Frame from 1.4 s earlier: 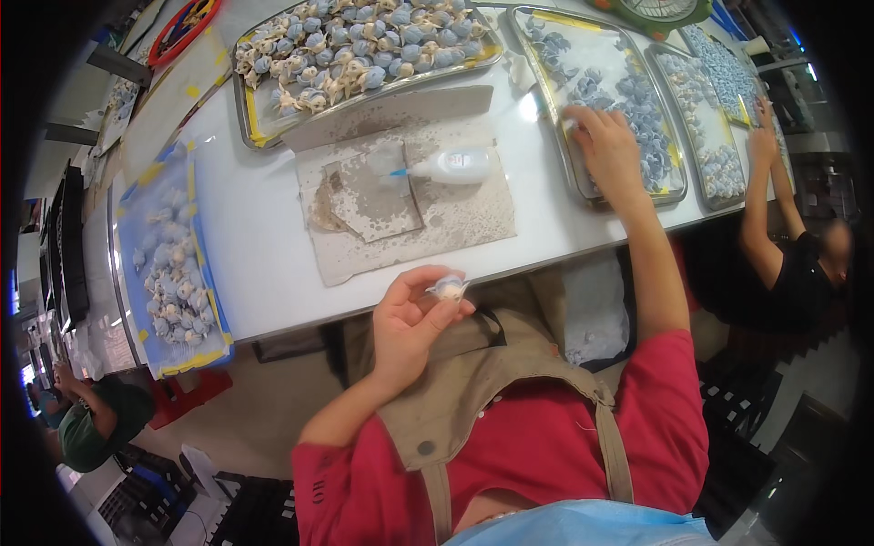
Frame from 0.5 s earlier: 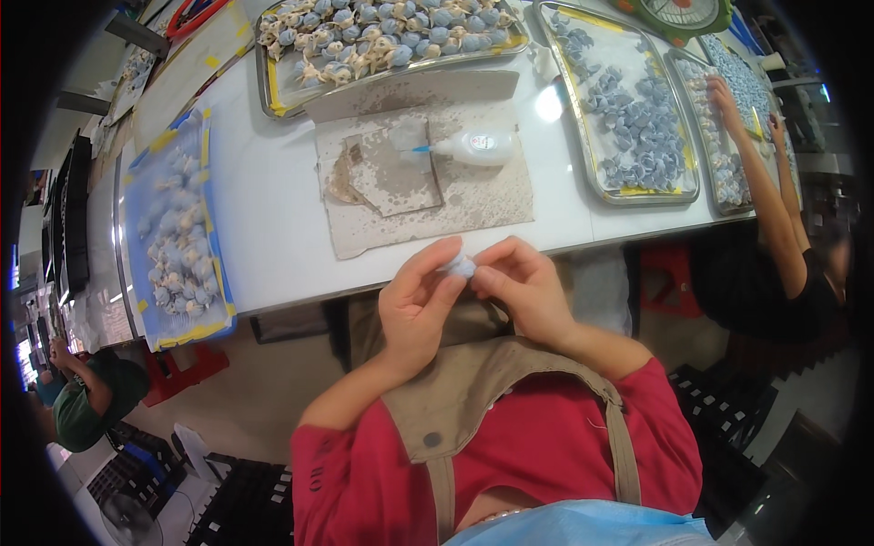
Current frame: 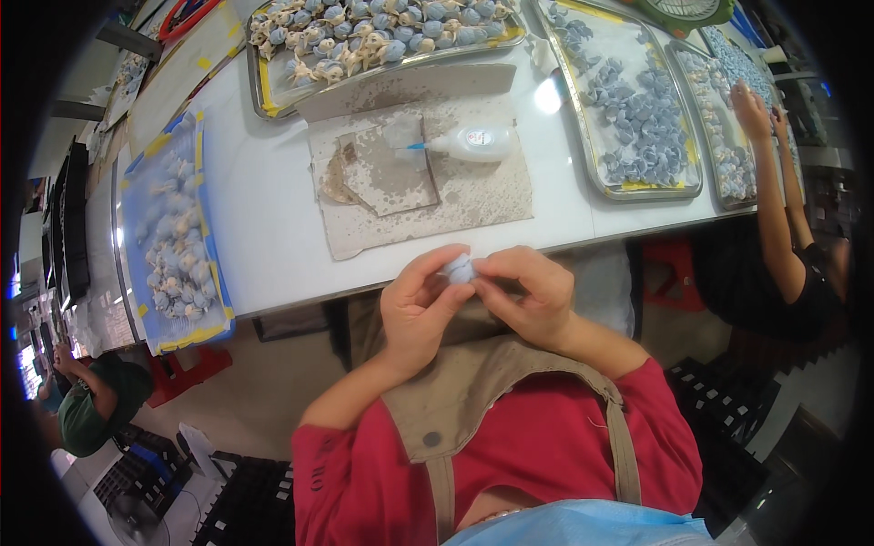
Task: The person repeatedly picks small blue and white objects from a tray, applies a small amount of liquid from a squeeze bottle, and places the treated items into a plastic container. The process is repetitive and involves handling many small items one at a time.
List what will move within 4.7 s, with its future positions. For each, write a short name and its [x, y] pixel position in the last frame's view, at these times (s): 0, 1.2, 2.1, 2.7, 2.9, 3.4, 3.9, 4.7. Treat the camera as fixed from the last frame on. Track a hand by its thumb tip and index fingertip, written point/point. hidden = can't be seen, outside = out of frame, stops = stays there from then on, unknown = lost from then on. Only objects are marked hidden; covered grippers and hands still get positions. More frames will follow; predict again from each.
white squeeze bottle with blue nozzle: [471, 142] [471, 142] [471, 142] [471, 142] [471, 142] [476, 158] [544, 267] [533, 282]
small blue and cream doll head: [456, 270] [466, 310] [454, 285] hidden hidden hidden hidden hidden
small blue cap piece: [463, 269] [472, 310] [460, 284] hidden hidden hidden hidden hidden
small blue and cream doll head: hidden hidden hidden hidden hidden [360, 225] [444, 271] [442, 278]
left hand: [466, 290]/[457, 248] [476, 326]/[478, 295] [455, 293]/[456, 262] [235, 100]/[234, 86] [307, 61]/[306, 52] [366, 239]/[361, 199] [452, 285]/[448, 252] [451, 291]/[440, 255]
right hand: [480, 282]/[483, 263] [474, 323]/[447, 280] [476, 288]/[445, 249] [507, 164]/[505, 133] [504, 162]/[511, 122] [477, 175]/[487, 139] [538, 286]/[557, 246] [516, 290]/[544, 265]

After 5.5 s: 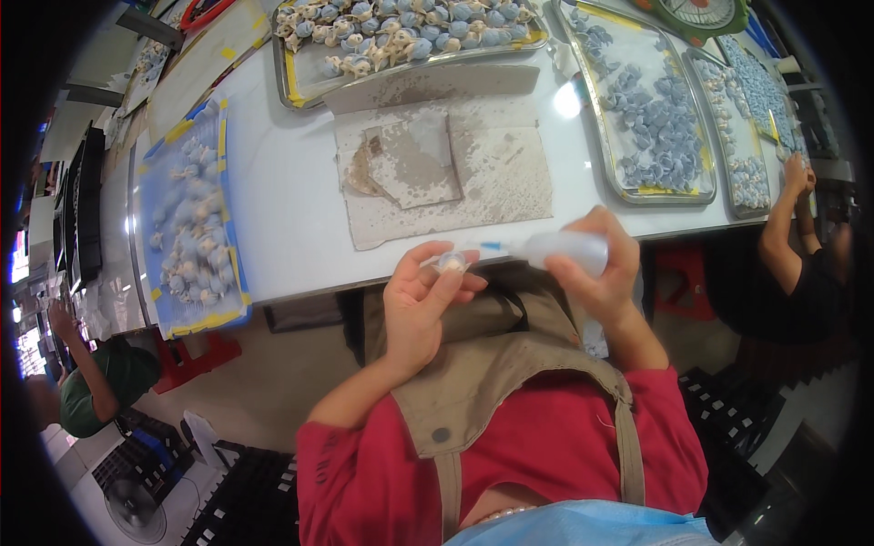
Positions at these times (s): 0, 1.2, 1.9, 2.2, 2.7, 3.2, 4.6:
white squeeze bottle with blue nozzle: [560, 251] [510, 145] stops
small blue and cream doll head: [452, 263] [497, 243] [478, 261] [490, 272] [511, 299] [491, 299] hidden
small blue cap piece: hidden [535, 212] [485, 259] [496, 269] [516, 299] [496, 299] hidden
left hand: [453, 271]/[447, 244] [487, 244]/[493, 219] [488, 279]/[484, 238] [494, 283]/[497, 248] [514, 317]/[519, 277] [497, 317]/[503, 283] [334, 70]/[340, 53]
right hand: [548, 259]/[567, 238] [536, 229]/[550, 203] [505, 278]/[507, 263] [517, 277]/[519, 251] [517, 315]/[493, 265] [502, 311]/[474, 270] [548, 161]/[549, 131]

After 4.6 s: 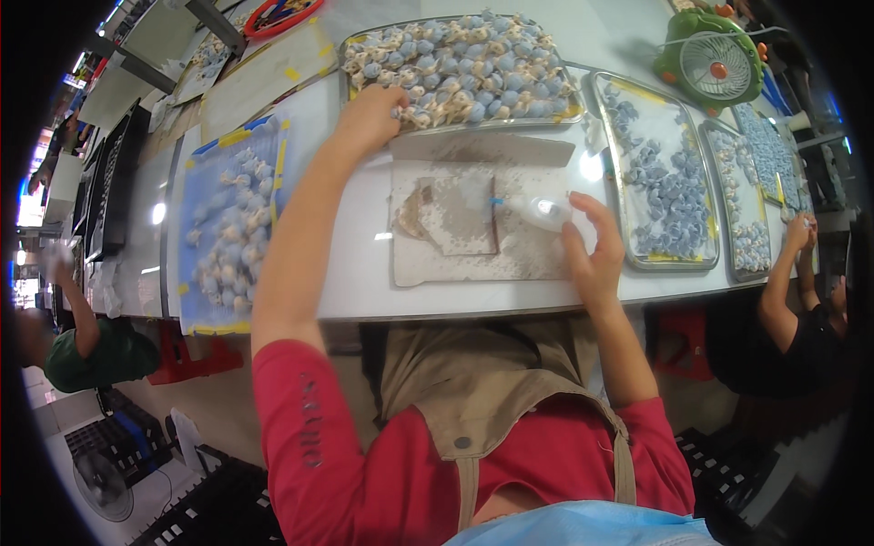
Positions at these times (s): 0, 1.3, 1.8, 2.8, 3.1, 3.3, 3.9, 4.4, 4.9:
white squeeze bottle with blue nozzle: [544, 212] [586, 313] [583, 320] [581, 316] [576, 313] [580, 304] [546, 217] stops
small blue and cream doll head: [399, 111] [496, 310] [494, 306] [492, 306] [492, 308] [487, 305] [508, 307] [509, 297] [499, 304]
small blue cap piece: hidden hidden hidden hidden hidden hidden hidden [598, 242] [507, 308]
left hand: [392, 115]/[399, 99] [497, 315]/[498, 286] [501, 324]/[495, 289] [499, 324]/[490, 291] [497, 323]/[488, 291] [490, 318]/[481, 290] [509, 324]/[507, 292] [516, 317]/[508, 275] [505, 321]/[499, 281]
right hand: [573, 227]/[576, 201] [573, 325]/[594, 294] [567, 330]/[593, 302] [560, 326]/[587, 304] [557, 323]/[584, 301] [562, 308]/[585, 290] [639, 191]/[640, 174] [607, 247]/[602, 234] [519, 320]/[522, 302]

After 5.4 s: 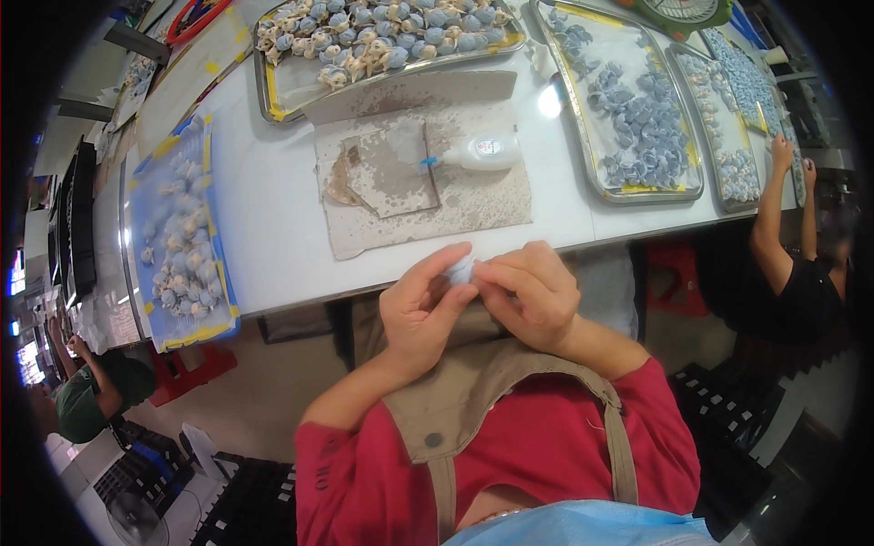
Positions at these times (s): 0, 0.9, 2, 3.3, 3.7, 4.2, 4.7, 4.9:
white squeeze bottle with blue nozzle: [481, 153] [481, 153] [481, 153] [481, 153] [481, 153] [477, 164] [549, 258] [545, 278]
small blue and cream doll head: [457, 272] [473, 299] [477, 303] hidden hidden hidden hidden hidden
small blue cap piece: [463, 269] [479, 297] [484, 303] hidden hidden hidden hidden hidden
small blue and cream doll head: hidden hidden hidden hidden hidden [295, 88] [446, 267] [443, 275]
left hand: [468, 290]/[460, 249] [477, 321]/[472, 275] [482, 320]/[485, 286] [253, 233]/[234, 215] [295, 106]/[288, 91] [312, 102]/[306, 82] [455, 285]/[445, 246] [456, 293]/[444, 253]
right hand: [485, 279]/[485, 269] [487, 309]/[462, 259] [485, 322]/[455, 275] [497, 191]/[484, 157] [508, 149]/[511, 118] [486, 179]/[496, 146] [537, 271]/[555, 236] [530, 286]/[555, 255]

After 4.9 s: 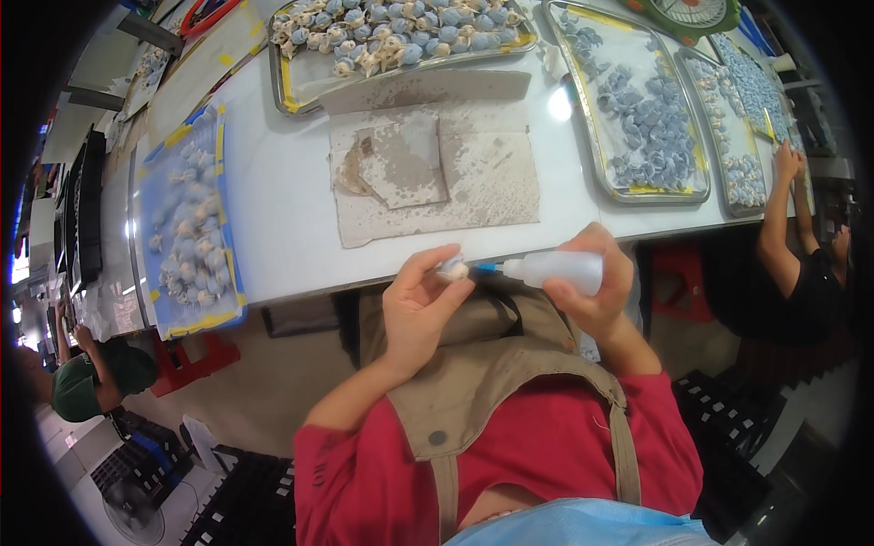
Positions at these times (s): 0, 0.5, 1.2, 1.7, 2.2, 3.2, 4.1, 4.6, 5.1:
white squeeze bottle with blue nozzle: [556, 270] [544, 278] [552, 268] [549, 247] [494, 153] [494, 137] stops
small blue and cream doll head: [453, 269] [455, 273] [459, 269] [448, 266] [454, 256] [478, 261] [467, 271] [469, 277] [483, 287]
small blue cap piece: hidden hidden hidden hidden hidden [530, 238] [474, 270] [474, 276] [488, 286]
left hand: [465, 286]/[455, 246] [468, 291]/[459, 253] [464, 286]/[456, 252] [451, 279]/[442, 248] [459, 274]/[451, 237] [484, 285]/[477, 242] [474, 285]/[470, 252] [479, 292]/[471, 257] [482, 306]/[480, 271]
right hand: [539, 281]/[564, 251] [524, 285]/[552, 258] [533, 276]/[558, 252] [533, 251]/[556, 226] [539, 143]/[544, 134] [549, 235]/[554, 220] [496, 285]/[494, 274] [497, 293]/[497, 283] [489, 311]/[462, 255]

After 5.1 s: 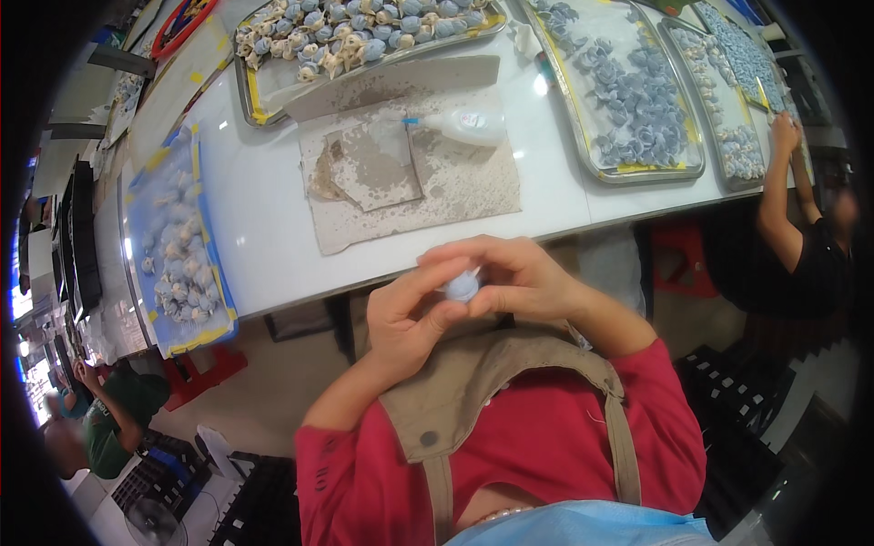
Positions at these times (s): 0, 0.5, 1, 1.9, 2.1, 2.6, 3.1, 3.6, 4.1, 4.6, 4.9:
white squeeze bottle with blue nozzle: [466, 126] [466, 126] [466, 126] [466, 126] [466, 126] [466, 126] [504, 202] [532, 272] [527, 269] [528, 260] [513, 198]
small blue and cream doll head: [460, 287] [462, 297] [453, 291] [150, 210] hidden hidden hidden hidden hidden hidden hidden
small blue cap piece: [466, 285] [467, 297] [458, 291] [153, 209] hidden hidden hidden hidden hidden hidden hidden
small blue and cream doll head: hidden hidden hidden hidden hidden [272, 81] [424, 261] [435, 274] [436, 273] [434, 269] [426, 267]
left hand: [460, 307]/[457, 269] [464, 316]/[467, 276] [463, 316]/[455, 268] [145, 219]/[138, 215] [188, 144]/[185, 136] [277, 81]/[270, 61] [430, 272]/[422, 239] [451, 290]/[435, 254] [450, 290]/[435, 254] [442, 285]/[432, 251] [431, 283]/[420, 247]
right hand: [468, 312]/[435, 255] [467, 317]/[436, 271] [473, 305]/[427, 260] [488, 148]/[478, 122] [492, 146]/[483, 119] [481, 131]/[490, 99] [503, 213]/[511, 187] [518, 278]/[543, 250] [511, 277]/[538, 250] [515, 266]/[539, 241] [510, 199]/[524, 186]

